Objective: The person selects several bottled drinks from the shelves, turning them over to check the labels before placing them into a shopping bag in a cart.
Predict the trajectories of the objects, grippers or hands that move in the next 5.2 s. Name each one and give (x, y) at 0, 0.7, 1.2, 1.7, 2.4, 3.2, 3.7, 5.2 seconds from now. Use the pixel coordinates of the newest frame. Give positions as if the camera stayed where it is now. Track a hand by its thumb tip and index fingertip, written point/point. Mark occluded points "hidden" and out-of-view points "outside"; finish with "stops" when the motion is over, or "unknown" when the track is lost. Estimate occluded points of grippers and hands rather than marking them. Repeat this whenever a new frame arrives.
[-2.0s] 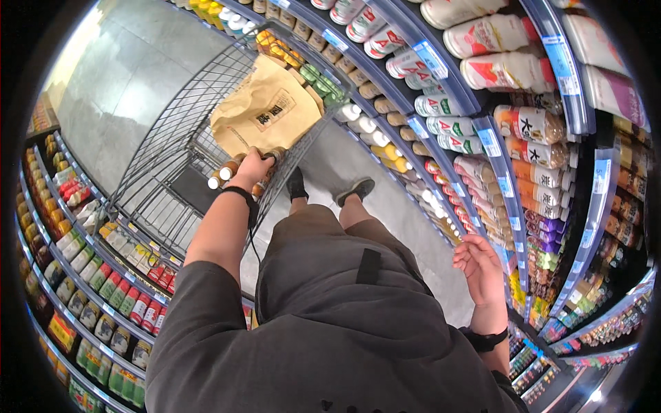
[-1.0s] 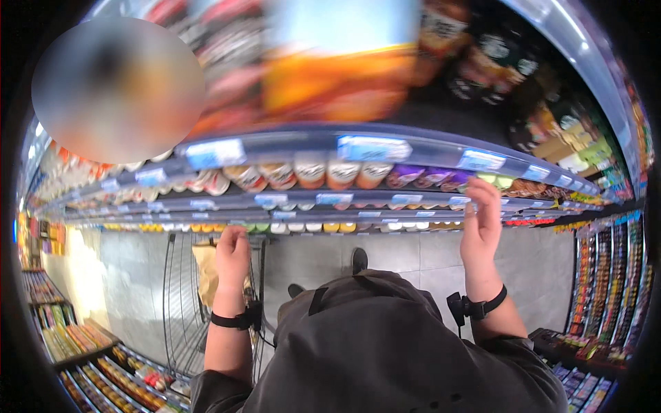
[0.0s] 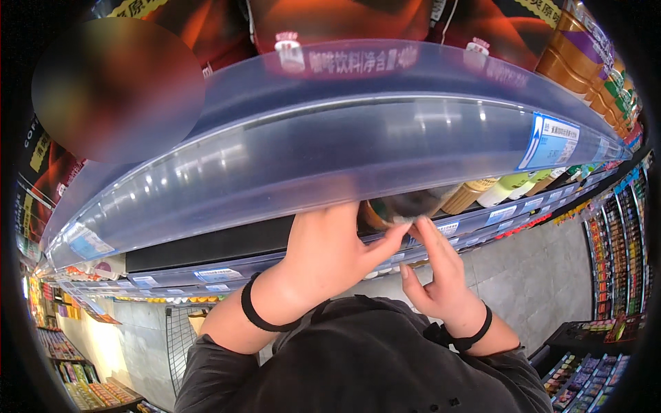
dark Starbucks coffee bottle: (398, 210) (272, 339) (191, 359) (198, 389) (226, 380) stops
dark Starbucks coffee bottle: (230, 369) (230, 369) (230, 369) (230, 369) (230, 369) (241, 361) (199, 358) (312, 294)
left hand: (395, 230)/(376, 178) (283, 368)/(236, 323) (178, 371)/(171, 363) (198, 383)/(195, 386) (226, 380)/(224, 384) (257, 371)/(259, 374) (214, 360)/(213, 362) (334, 283)/(297, 252)
right hand: (405, 269)/(414, 216) (319, 342)/(288, 299) (221, 339)/(207, 322) (195, 348)/(191, 344) (226, 351)/(226, 347) (245, 353)/(242, 346) (240, 349)/(236, 343) (337, 298)/(337, 229)

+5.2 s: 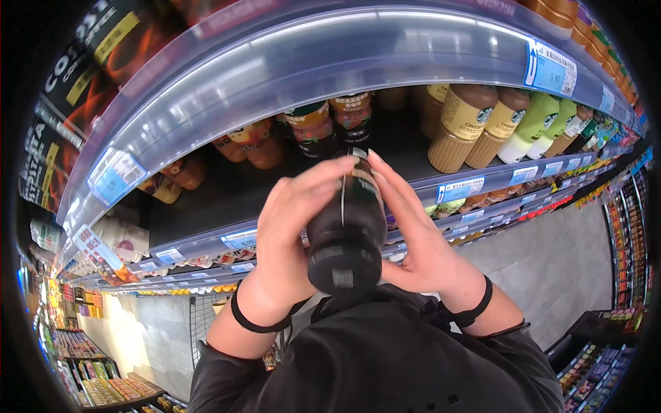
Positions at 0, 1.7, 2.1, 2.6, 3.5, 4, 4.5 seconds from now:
dark Starbucks coffee bottle: (348, 222) hidden hidden hidden hidden (370, 142) (370, 142)
dark Starbucks coffee bottle: (264, 361) (264, 361) (264, 361) (267, 359) (216, 318) (291, 296) (258, 230)
left hand: (366, 231)/(332, 182) (268, 376)/(268, 375) (266, 387)/(270, 387) (275, 367)/(277, 371) (204, 337)/(208, 332) (255, 314)/(244, 289) (244, 262)/(183, 201)
right hand: (369, 253)/(368, 174) (308, 297)/(298, 292) (263, 326)/(259, 322) (286, 337)/(285, 330) (265, 316)/(263, 302) (328, 314)/(315, 275) (385, 274)/(367, 237)

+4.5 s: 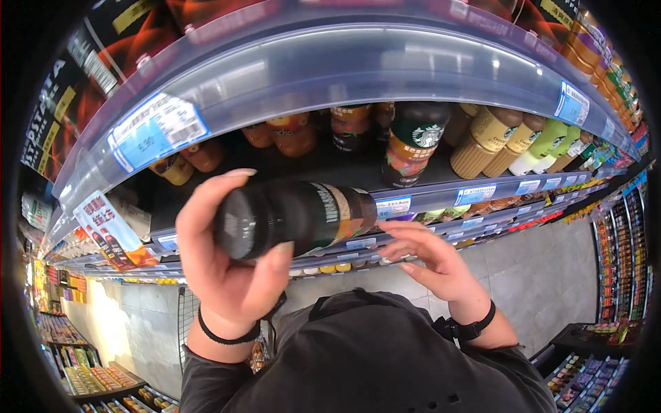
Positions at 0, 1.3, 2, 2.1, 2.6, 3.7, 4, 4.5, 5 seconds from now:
dark Starbucks coffee bottle: (237, 364) (237, 364) (237, 364) (237, 364) (237, 364) (209, 343) (194, 305) (278, 314) (407, 258)
dark Starbucks coffee bottle: (297, 217) (384, 149) (363, 137) stops
left hand: (288, 249)/(225, 176) (380, 114)/(359, 73) (210, 304)/(208, 298) (209, 322)/(207, 317) (237, 377)/(242, 379) (215, 345)/(206, 343) (198, 317)/(185, 308) (252, 296)/(244, 277) (391, 282)/(383, 233)
right hand: (403, 270)/(390, 233) (448, 272)/(442, 251) (340, 284)/(324, 269) (309, 292)/(293, 279) (230, 319)/(222, 315) (257, 340)/(253, 331) (272, 334)/(266, 320) (317, 331)/(305, 310) (431, 277)/(438, 230)

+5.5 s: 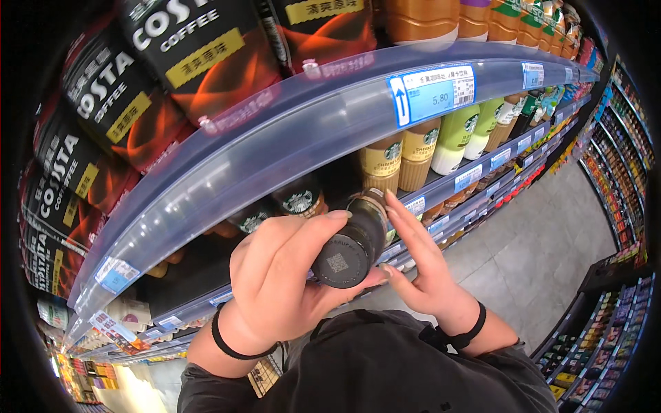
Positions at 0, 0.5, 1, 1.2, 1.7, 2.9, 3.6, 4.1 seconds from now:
dark Starbucks coffee bottle: (353, 240) (334, 219) (341, 181) (347, 182) (349, 179) hidden hidden hidden
left hand: (374, 278)/(338, 216) (362, 232)/(318, 180) (365, 172)/(308, 146) (359, 161)/(311, 148) (343, 166)/(317, 133) (292, 412)/(288, 409) outside (280, 404)/(289, 410)
right hand: (388, 265)/(387, 209) (379, 270)/(371, 214) (395, 285)/(384, 243) (416, 291)/(408, 260) (453, 311)/(448, 299) (274, 345)/(265, 345) (251, 374)/(246, 373) (259, 376)/(256, 374)

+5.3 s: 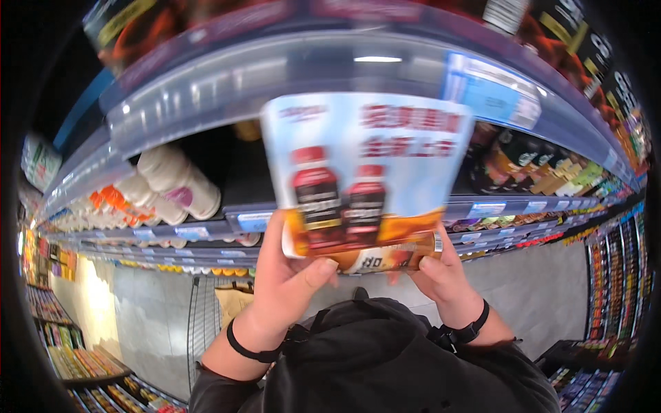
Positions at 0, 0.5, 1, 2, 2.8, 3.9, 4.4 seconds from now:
brown coffee bottle with white cap: (380, 256) (415, 172) (444, 156) hidden hidden hidden hidden
brown coffee bottle with white cap: (275, 355) (275, 355) (275, 355) (275, 355) (275, 355) (278, 347) (236, 332)
left hand: (337, 265)/(315, 223) (426, 198)/(399, 152) (448, 176)/(433, 128) (345, 284)/(341, 281) (261, 380)/(263, 379) (283, 355)/(283, 362) (229, 351)/(232, 352)
right hand: (418, 263)/(408, 213) (456, 238)/(471, 193) (462, 245)/(461, 206) (415, 263)/(401, 245) (241, 333)/(234, 327) (325, 355)/(321, 340) (325, 332)/(317, 320)

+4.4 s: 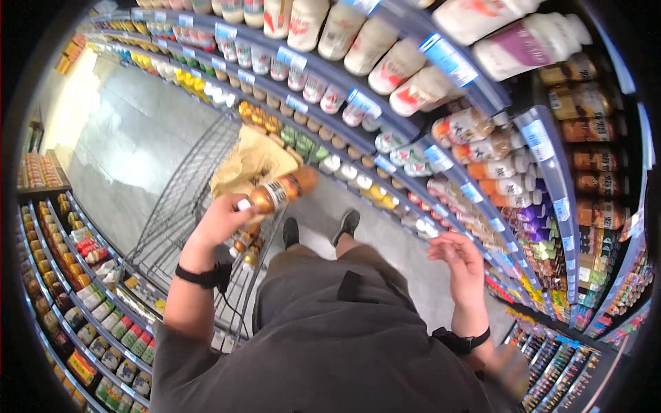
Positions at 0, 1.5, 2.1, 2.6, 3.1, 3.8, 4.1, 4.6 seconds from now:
brown coffee bottle with white cap: (279, 192) (583, 194) (587, 188) (583, 189) (581, 191) hidden hidden hidden
left hand: (258, 212)/(253, 215) (571, 217)/(593, 164) (587, 193)/(599, 159) (584, 192)/(594, 163) (558, 159)/(580, 149) (225, 267)/(222, 263) (237, 270)/(235, 268) (241, 253)/(236, 252)
right hand: (447, 251)/(441, 235) (567, 262)/(578, 235) (550, 276)/(556, 255) (546, 287)/(551, 267) (542, 270)/(545, 250) (453, 231)/(425, 210) (373, 239)/(345, 219) (396, 246)/(383, 234)

